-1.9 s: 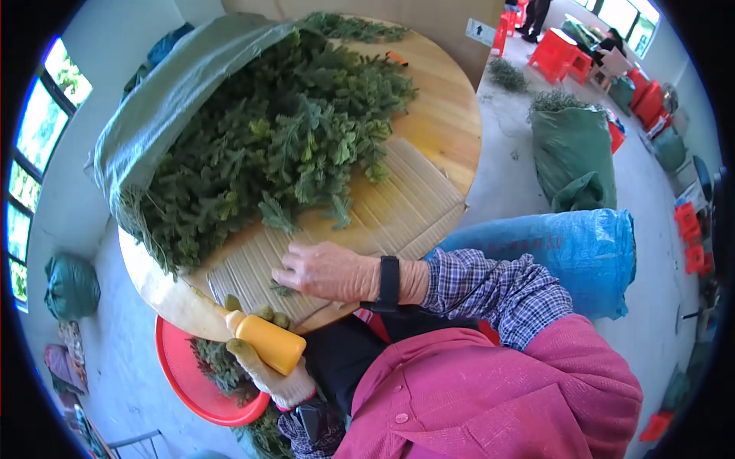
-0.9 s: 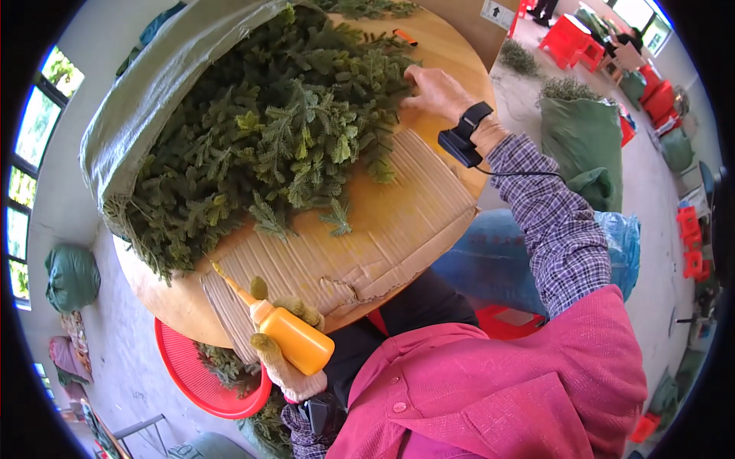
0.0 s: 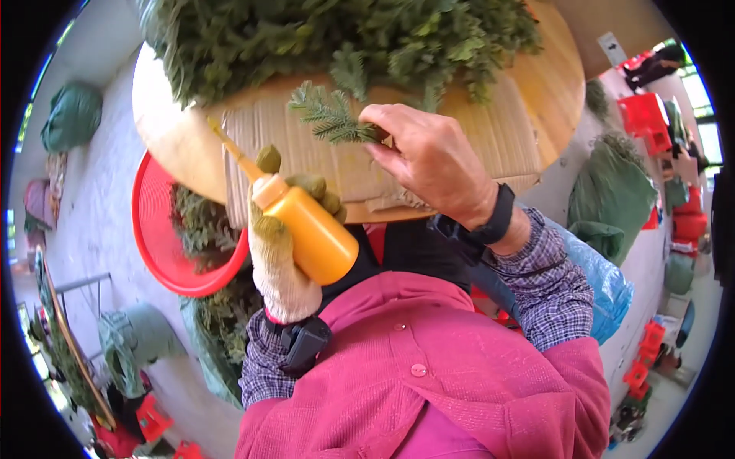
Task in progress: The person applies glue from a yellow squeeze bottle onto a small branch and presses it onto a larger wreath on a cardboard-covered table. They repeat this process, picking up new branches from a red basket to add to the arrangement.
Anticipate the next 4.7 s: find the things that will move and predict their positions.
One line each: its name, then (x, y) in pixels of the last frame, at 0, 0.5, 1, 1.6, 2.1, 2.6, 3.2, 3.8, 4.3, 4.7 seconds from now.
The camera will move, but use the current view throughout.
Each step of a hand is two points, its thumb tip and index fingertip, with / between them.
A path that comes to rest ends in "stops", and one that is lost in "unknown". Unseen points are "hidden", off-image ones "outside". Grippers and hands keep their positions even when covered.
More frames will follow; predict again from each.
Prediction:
yellow squeeze glue bottle: (308, 232) (317, 236) (386, 240) (509, 240) (482, 235) (436, 205) (414, 193) (419, 196) (429, 196) (437, 197)
green fir sprig: (331, 117) (317, 147) (317, 147) (317, 147) (337, 141) (325, 135) (318, 132) (323, 134) (325, 136) (328, 137)
left hand: (260, 228)/(270, 168) (266, 230)/(280, 180) (346, 217)/(359, 180) (321, 178)/(297, 143) (317, 150)/(298, 131) (324, 150)/(287, 115) (323, 152)/(286, 115) (324, 154)/(290, 120) (324, 157)/(294, 122) (324, 155)/(299, 124)
right hand: (372, 148)/(369, 113) (377, 236)/(349, 212) (393, 253)/(378, 274) (462, 275)/(530, 233) (451, 279)/(500, 206) (400, 243)/(441, 175) (378, 234)/(413, 159) (385, 235)/(417, 162) (393, 234)/(426, 161) (403, 236)/(438, 158)

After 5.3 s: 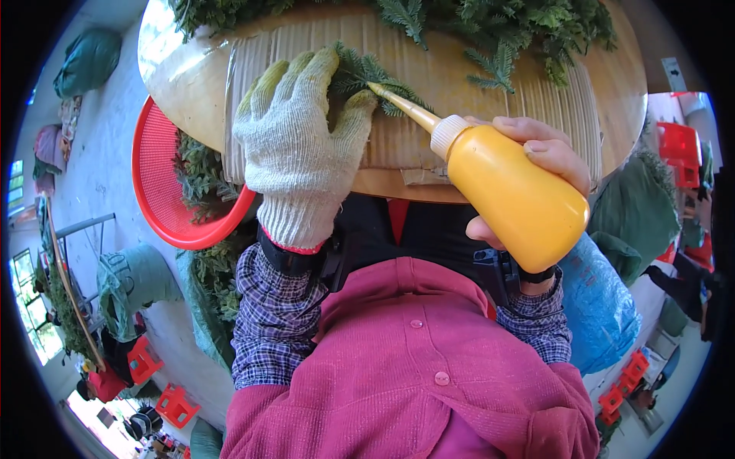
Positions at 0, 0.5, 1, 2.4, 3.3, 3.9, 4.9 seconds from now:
yellow squeeze glue bottle: (513, 195) (521, 197) (529, 198) (544, 198) (557, 209) (565, 218) (574, 229)
green fir sprig: (370, 79) (369, 80) (369, 79) (394, 88) (394, 90) (394, 92) (384, 91)
left hand: (357, 95)/(334, 53) (355, 98)/(333, 58) (358, 98)/(333, 57) (379, 107)/(381, 67) unknown

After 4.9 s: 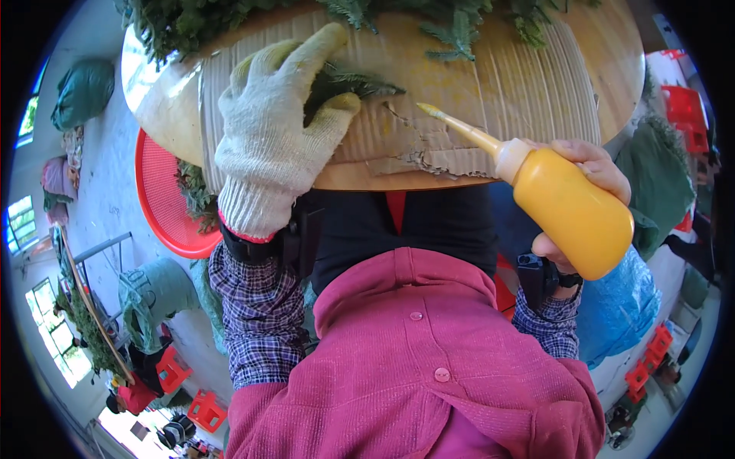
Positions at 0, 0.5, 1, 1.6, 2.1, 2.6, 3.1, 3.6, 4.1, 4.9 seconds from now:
yellow squeeze glue bottle: (570, 209) (579, 188) (552, 171) (562, 89) (540, 63) (546, 63) (555, 75) (596, 105) (601, 107) (612, 111)
green fir sprig: (348, 84) (138, 180) hidden hidden hidden hidden hidden hidden hidden hidden
green fir sprig: hidden hidden hidden hidden hidden hidden hidden (305, 53) (309, 85) (342, 93)
left hand: (345, 98)/(337, 47) (154, 181)/(141, 170) (283, 76)/(263, 21) (320, 27)/outside (348, 21)/outside (339, 21)/outside (239, 41)/(230, 15) (275, 98)/(265, 79) (329, 121)/(312, 117) (331, 113)/(298, 73)
right hand: (520, 256)/(586, 165) (538, 233)/(601, 148) (515, 211)/(556, 126) (555, 107)/(560, 60) (544, 74)/(536, 38) (552, 76)/(543, 39) (566, 100)/(556, 61) (609, 127)/(587, 69) (617, 132)/(595, 71) (628, 140)/(608, 78)

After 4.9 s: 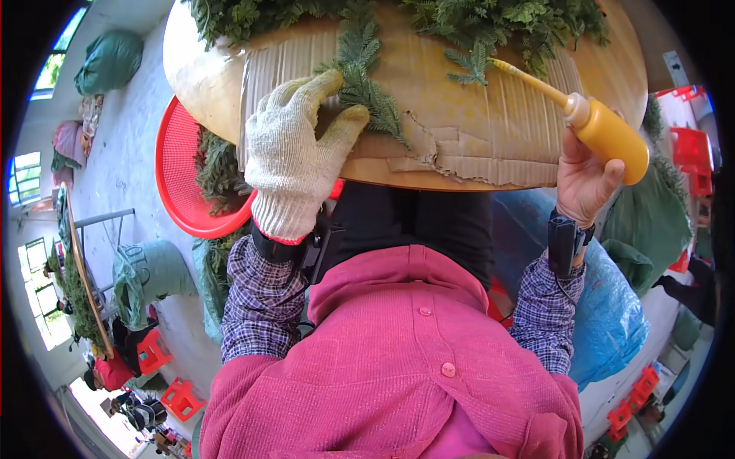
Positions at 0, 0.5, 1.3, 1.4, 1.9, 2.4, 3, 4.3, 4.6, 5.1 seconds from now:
yellow squeeze glue bottle: (606, 138) (587, 170) (467, 171) (465, 170) (457, 170) (468, 184) (482, 200) (511, 237) (517, 246) (522, 254)
right hand: (618, 162)/(605, 108) (582, 205)/(596, 118) (411, 200)/(476, 122) unknown

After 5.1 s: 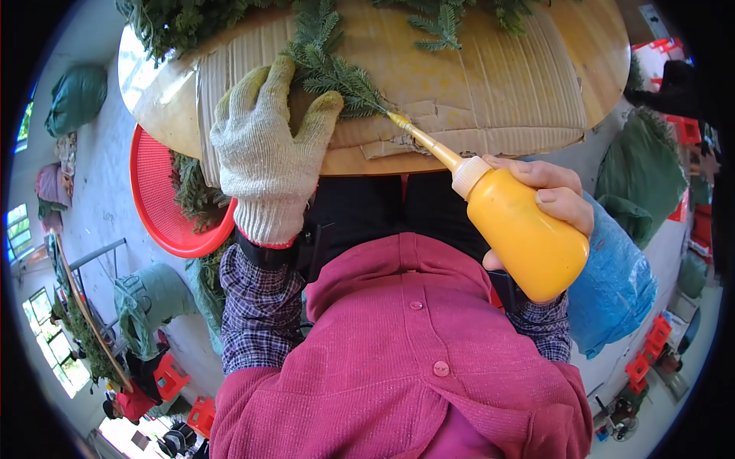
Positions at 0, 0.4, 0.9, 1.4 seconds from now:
yellow squeeze glue bottle: (526, 232) (539, 239) (578, 236) (585, 211)
green fir sprig: (339, 80) (337, 81) (358, 102) (180, 90)
left hand: (330, 99)/(285, 62) (327, 104)/(281, 59) (340, 124)/(349, 67) (140, 129)/(143, 99)
right hand: (470, 265)/(539, 196) (485, 277)/(555, 205) (529, 276)/(605, 206) (545, 257)/(605, 174)

